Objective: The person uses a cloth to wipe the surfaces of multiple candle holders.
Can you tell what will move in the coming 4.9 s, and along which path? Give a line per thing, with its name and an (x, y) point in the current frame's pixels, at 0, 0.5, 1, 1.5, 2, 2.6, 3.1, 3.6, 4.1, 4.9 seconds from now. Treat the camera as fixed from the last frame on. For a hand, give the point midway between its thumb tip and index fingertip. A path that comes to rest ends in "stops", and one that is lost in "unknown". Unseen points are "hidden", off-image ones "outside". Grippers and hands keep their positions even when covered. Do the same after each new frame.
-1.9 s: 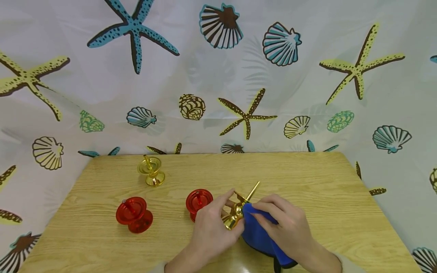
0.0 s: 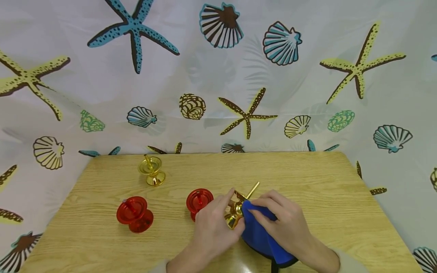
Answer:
gold candle holder: (238, 209) (239, 208) (238, 204) (240, 206) (245, 213) (253, 217) (252, 222) (248, 222) stops
blue cloth with black trim: (263, 235) (262, 237) (261, 237) (274, 231) (276, 213) (273, 208) (275, 214) (274, 213) (257, 202) (258, 205)
left hand: (226, 197) (228, 200) (227, 198) (226, 201) (233, 207) (237, 209) (237, 213) stops
right hand: (236, 201) (242, 206) (245, 209) (260, 197) (259, 182) (252, 189) (243, 202) (241, 209) (239, 220) (241, 222)

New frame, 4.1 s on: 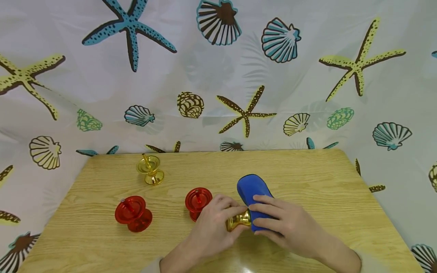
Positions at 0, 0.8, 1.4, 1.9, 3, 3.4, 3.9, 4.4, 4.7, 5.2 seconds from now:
gold candle holder: (244, 219) (245, 220) (251, 227) (248, 223) (240, 218) (248, 226) (251, 228) (239, 211) (233, 198) (237, 188)
blue cloth with black trim: (256, 201) (257, 204) (277, 230) (268, 217) (254, 200) (272, 225) (277, 227) (277, 216) (269, 215) (260, 221)
left hand: (234, 211) (235, 211) (236, 218) (235, 215) (229, 211) (233, 216) (235, 219) (226, 206) (222, 195) (225, 184)
right hand: (238, 219) (240, 221) (238, 208) (240, 214) (234, 223) (235, 208) (238, 200) (253, 180) (254, 180) (249, 182)

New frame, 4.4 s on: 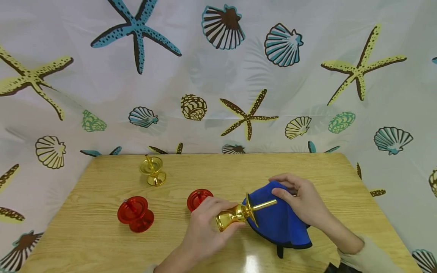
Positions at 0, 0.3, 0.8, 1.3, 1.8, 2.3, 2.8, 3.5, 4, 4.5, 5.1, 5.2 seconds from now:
gold candle holder: (241, 212) (235, 200) (239, 190) (241, 194) (242, 196) (244, 198) (241, 196) (244, 199) (247, 202) (246, 207) (242, 202) (242, 202)
blue cloth with black trim: (279, 218) (271, 217) (262, 222) (264, 220) (262, 222) (262, 227) (265, 226) (265, 229) (268, 227) (266, 234) (266, 225) (267, 225)
left hand: (228, 207) (225, 196) (227, 186) (228, 186) (228, 183) (229, 186) (227, 184) (229, 188) (230, 189) (230, 192) (227, 190) (227, 189)
right hand: (255, 181) (256, 182) (251, 183) (253, 181) (243, 188) (247, 192) (254, 195) (247, 194) (252, 191) (245, 200) (255, 199) (256, 200)

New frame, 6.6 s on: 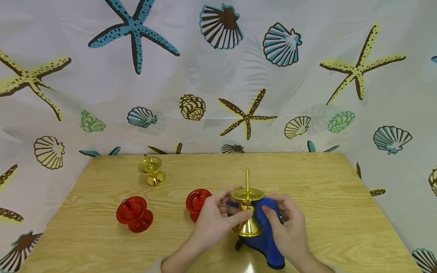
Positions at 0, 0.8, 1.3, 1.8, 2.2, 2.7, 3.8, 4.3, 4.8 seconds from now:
gold candle holder: (247, 208) (238, 203) (242, 206) (245, 205) (245, 208) (242, 205) stops
left hand: (234, 192) (226, 188) (229, 191) (229, 190) (233, 193) (230, 190) stops
right hand: (248, 196) (254, 205) (247, 201) (250, 195) (249, 197) (253, 203) (248, 196) (248, 195) (253, 201)

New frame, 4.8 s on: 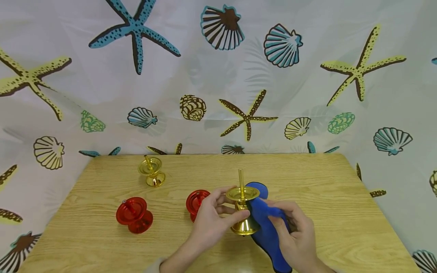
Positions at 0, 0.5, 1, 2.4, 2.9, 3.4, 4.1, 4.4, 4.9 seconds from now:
gold candle holder: (242, 206) (244, 207) (246, 207) (245, 209) (249, 215) (244, 213) (198, 180) (192, 167) (193, 167)
blue cloth with black trim: (266, 228) (267, 229) (268, 228) (268, 226) (270, 234) (270, 232) (282, 223) (285, 225) (284, 227)
left hand: (230, 192) (231, 193) (230, 192) (231, 195) (233, 199) (228, 198) (188, 169) (182, 160) (183, 160)
right hand: (253, 202) (253, 204) (252, 201) (253, 211) (250, 202) (249, 200) (265, 196) (267, 198) (266, 200)

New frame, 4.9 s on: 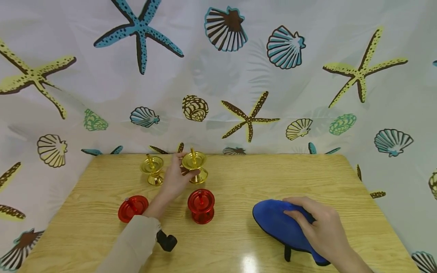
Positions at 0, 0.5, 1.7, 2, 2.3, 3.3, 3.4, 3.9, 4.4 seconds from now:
left hand: (184, 159) (189, 166) (184, 161) (183, 163) (174, 168) (129, 199) (129, 200) (133, 203) (138, 200)

